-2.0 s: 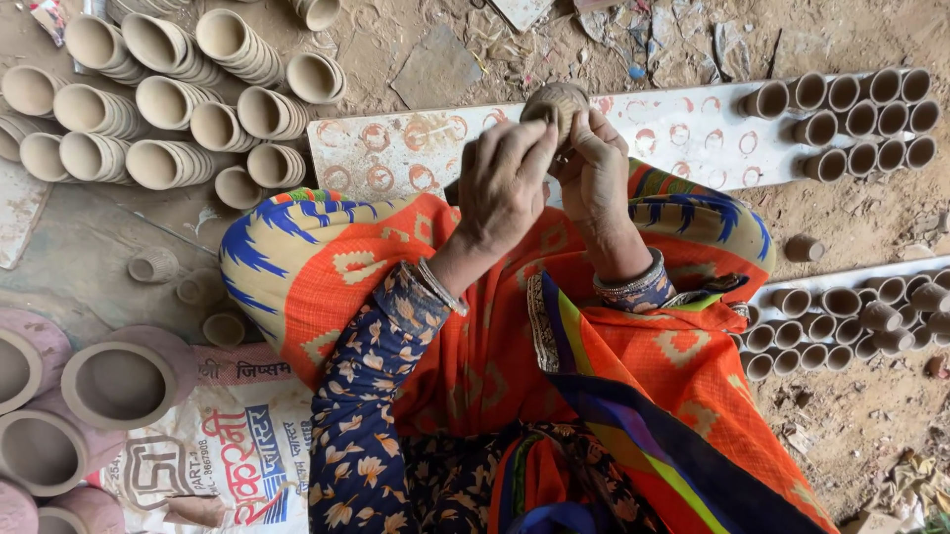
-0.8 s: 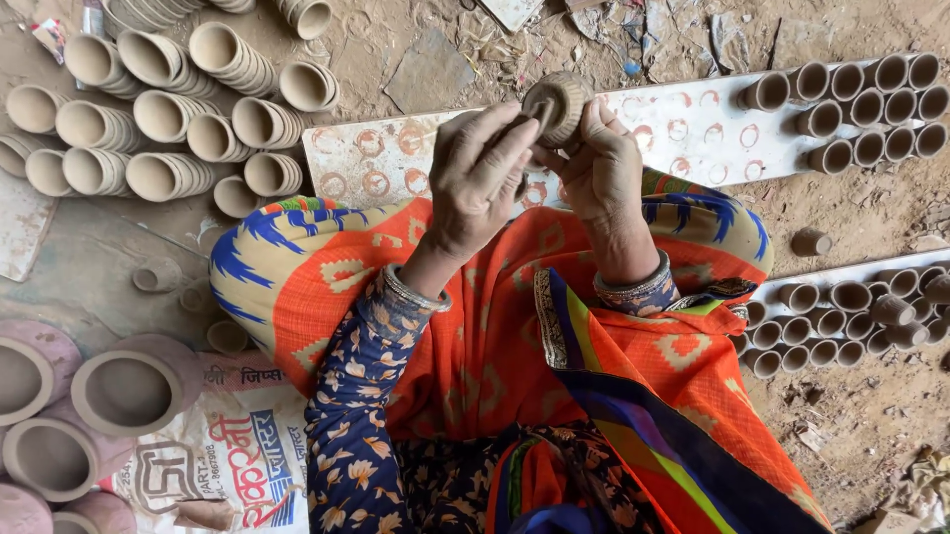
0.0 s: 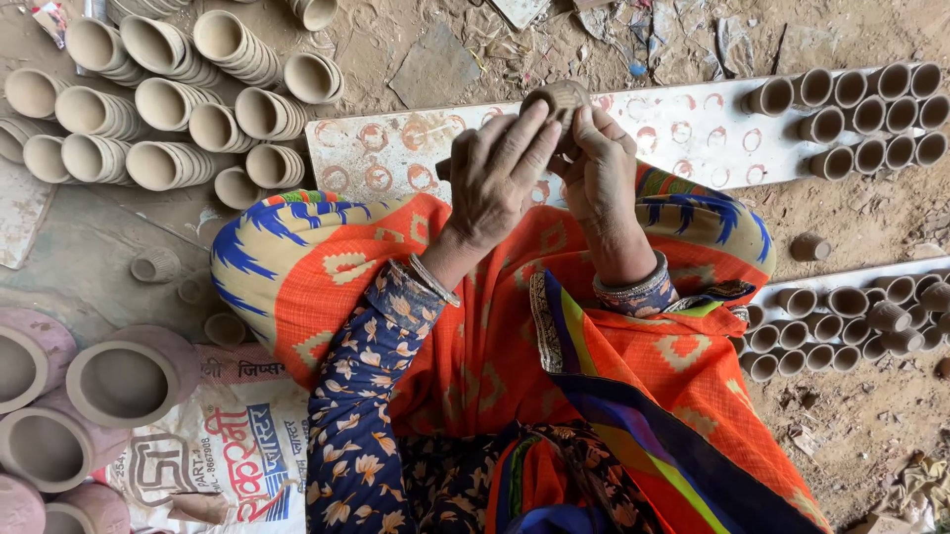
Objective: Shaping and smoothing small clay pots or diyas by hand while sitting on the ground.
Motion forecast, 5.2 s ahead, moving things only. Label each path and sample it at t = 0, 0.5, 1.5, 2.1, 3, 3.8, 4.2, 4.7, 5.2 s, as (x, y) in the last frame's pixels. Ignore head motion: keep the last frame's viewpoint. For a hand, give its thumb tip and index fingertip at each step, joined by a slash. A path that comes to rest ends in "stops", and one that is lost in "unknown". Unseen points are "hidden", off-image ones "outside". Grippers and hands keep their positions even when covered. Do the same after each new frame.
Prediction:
small ribbed clay cup: (557, 108) (555, 105) (530, 85) (527, 82) (445, 109) (467, 117) (470, 126) (457, 136) (470, 128)
flat clay-covered scraper: (448, 168) (447, 167) (460, 110) (407, 108) hidden hidden hidden (386, 140) hidden
left hand: (541, 152)/(554, 117) (538, 141)/(548, 109) (447, 91)/(446, 46) (354, 105)/(364, 48) (442, 177)/(425, 142) (453, 156)/(442, 118) (449, 153)/(433, 115) (408, 158)/(388, 121) (448, 155)/(419, 114)
right hand: (587, 107)/(563, 104) (580, 107)/(556, 105) (557, 112)/(550, 102) (573, 92)/(544, 77) (478, 127)/(456, 105) (486, 112)/(467, 108) (484, 117)/(468, 111) (494, 112)/(469, 113) (479, 108)/(461, 109)

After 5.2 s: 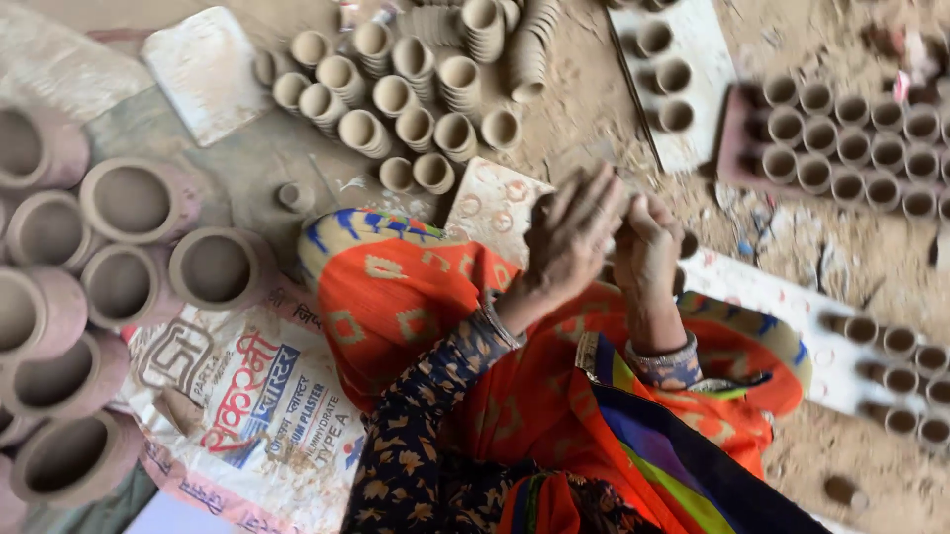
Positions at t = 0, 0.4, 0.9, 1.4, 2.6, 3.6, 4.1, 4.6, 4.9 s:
small ribbed clay cup: (625, 208) (622, 194) (600, 181) (627, 196) (652, 217) (647, 224) (652, 225) (648, 233) (651, 237)
flat clay-covered scraper: hidden hidden hidden (580, 186) (607, 198) (610, 181) (611, 171) (596, 203) (587, 220)
left hand: (609, 215)/(611, 174) (611, 220)/(605, 179) (561, 182)/(569, 153) (586, 214)/(584, 182) (613, 224)/(613, 191) (642, 218)/(645, 179) (610, 210)/(611, 163) (595, 223)/(599, 180) (585, 208)/(593, 176)
right hand: (640, 197)/(626, 191) (637, 193)/(626, 184) (620, 186)/(607, 183) (656, 209)/(642, 182) (673, 233)/(658, 221) (668, 231)/(649, 233) (689, 231)/(664, 219) (684, 238)/(664, 229) (689, 239)/(667, 229)

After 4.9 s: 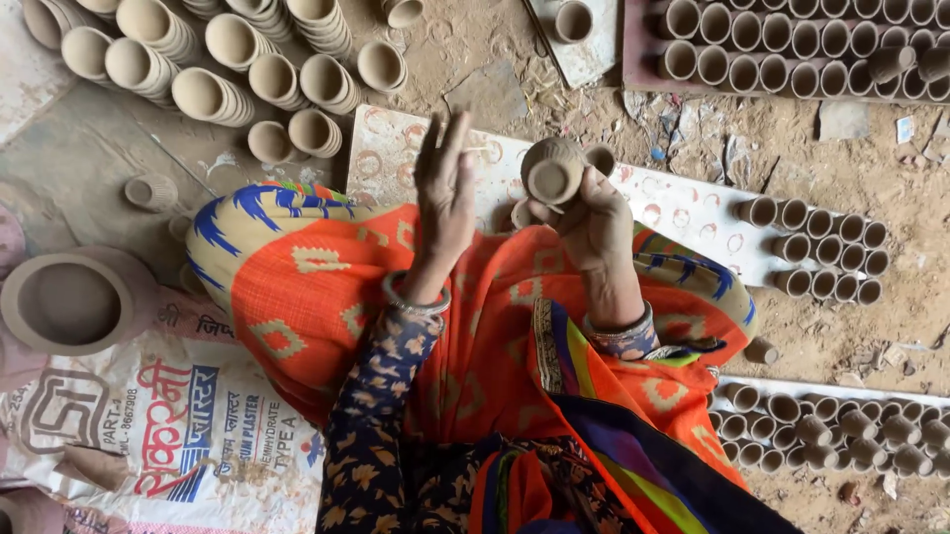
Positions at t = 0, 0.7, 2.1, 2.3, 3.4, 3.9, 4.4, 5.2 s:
small ribbed clay cup: (554, 169) (553, 159) (553, 163) (566, 142) (572, 108) (645, 73) (652, 67) (721, 141)
flat clay-covered scraper: (480, 170) (469, 216) (470, 207) hidden hidden hidden (401, 147) (429, 125)
left hand: (477, 152)/(478, 112) (557, 212)/(554, 173) (541, 174)/(543, 144) (483, 120)/(482, 91) unknown
right hand: (592, 165)/(568, 157) (596, 159)/(569, 147) (575, 157)/(558, 155) (603, 136)/(580, 132) (599, 95)/(580, 78) (642, 78)/(655, 86) (663, 102)/(644, 81) (721, 172)/(732, 160)

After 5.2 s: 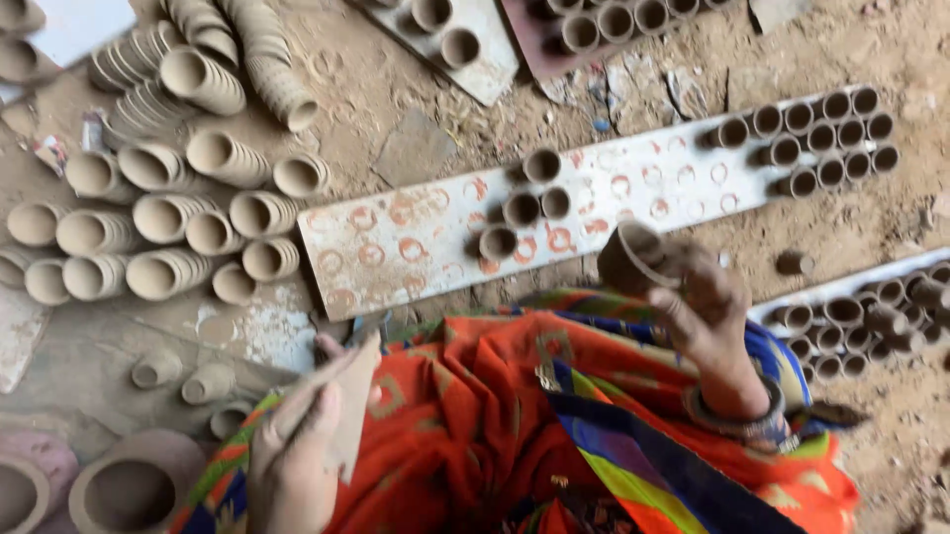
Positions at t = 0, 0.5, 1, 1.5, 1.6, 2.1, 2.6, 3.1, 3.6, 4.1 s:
small ribbed clay cup: (638, 260) (749, 362) (573, 414) (555, 395) (548, 397) (514, 427) (503, 362) (516, 343) (507, 426) (522, 364)
flat clay-covered scraper: (355, 403) (452, 503) (432, 514) (461, 478) (465, 479) (423, 456) (449, 402) (445, 409) hidden hidden
left hand: (322, 392)/(357, 354) (434, 526)/(451, 453) (420, 525)/(424, 458) (450, 487)/(453, 422) (455, 490)/(459, 423) (422, 477)/(427, 414) (444, 419)/(449, 371) (442, 426)/(441, 375) (459, 399)/(459, 351) (509, 473)/(492, 438)
right hand: (648, 298)/(656, 272) (832, 375)/(718, 324) (571, 343)/(533, 418) (535, 346)/(518, 403) (530, 349)/(508, 405) (533, 385)/(477, 399) (552, 347)/(486, 345) (572, 333)/(487, 320) (535, 440)/(526, 393) (544, 399)/(534, 370)

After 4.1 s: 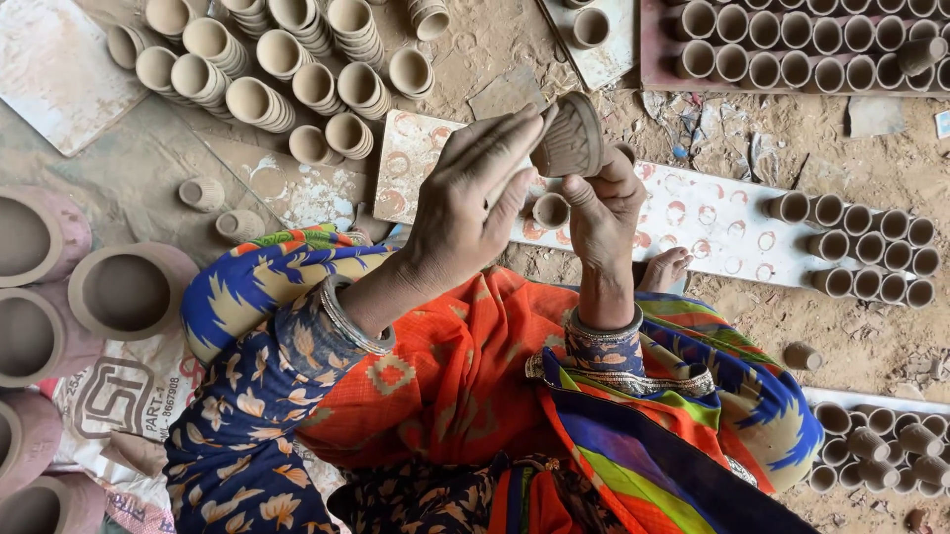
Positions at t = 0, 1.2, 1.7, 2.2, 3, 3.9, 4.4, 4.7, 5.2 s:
small ribbed clay cup: (568, 136) (558, 147) (566, 146) (555, 152) (560, 146) (550, 147) (539, 146) (541, 151) (546, 139)
flat clay-covered scraper: hidden (450, 168) (450, 196) (440, 189) (432, 187) (435, 179) (487, 132) (493, 129) (438, 204)
left hand: (532, 170)/(537, 114) (555, 148)/(549, 103) (557, 178)/(547, 129) (545, 162)/(535, 127) (539, 178)/(539, 137) (538, 160)/(541, 121) (511, 125)/(519, 114) (511, 127)/(524, 102) (542, 186)/(548, 148)
right hand: (572, 179)/(574, 155) (553, 171)/(555, 160) (557, 172)/(560, 154) (552, 177)/(554, 161) (553, 176)/(556, 155) (540, 176)/(540, 163) (543, 192)/(543, 167) (540, 191)/(540, 165) (545, 180)/(545, 170)

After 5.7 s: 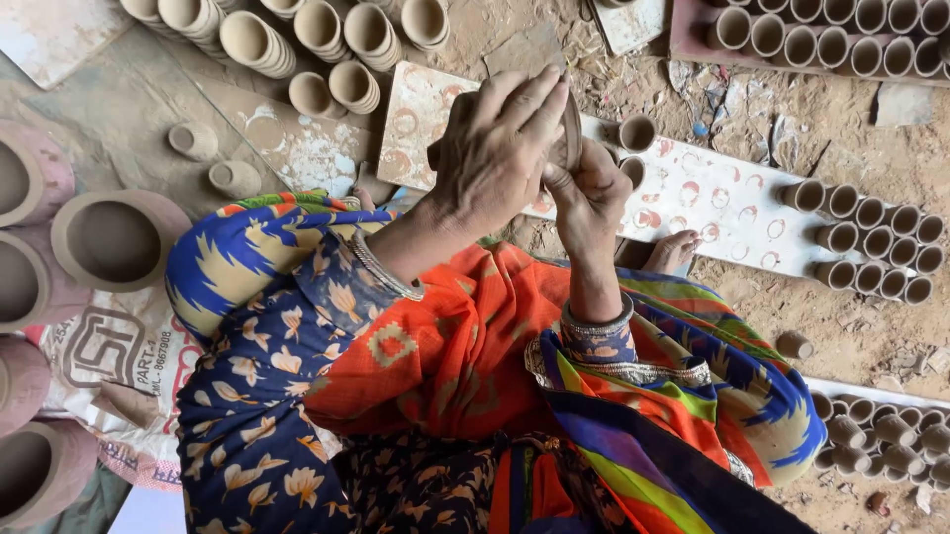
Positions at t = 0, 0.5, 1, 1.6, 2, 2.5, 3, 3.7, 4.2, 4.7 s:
small ribbed clay cup: (564, 131) (553, 131) (575, 119) (566, 135) (549, 140) (570, 125) (579, 124) (562, 140) (545, 137) (572, 138)
flat clay-covered scraper: (439, 153) (513, 112) (442, 175) (442, 164) (509, 117) (514, 97) (438, 171) (441, 157) (492, 106) (434, 166)
left hand: (556, 130)/(557, 85) (539, 106)/(548, 80) (563, 165)/(569, 115) (560, 146)/(561, 99) (542, 108)/(554, 84) (533, 97)/(545, 61) (553, 155)/(565, 114) (546, 147)/(557, 105) (531, 101)/(540, 98) (560, 153)/(564, 103)
right hand: (542, 160)/(549, 146) (542, 170)/(549, 143) (558, 167)/(562, 153) (543, 163)/(547, 154) (540, 176)/(546, 148) (571, 164)/(573, 143) (566, 163)/(574, 140) (540, 168)/(543, 157) (542, 185)/(545, 157) (557, 177)/(561, 152)

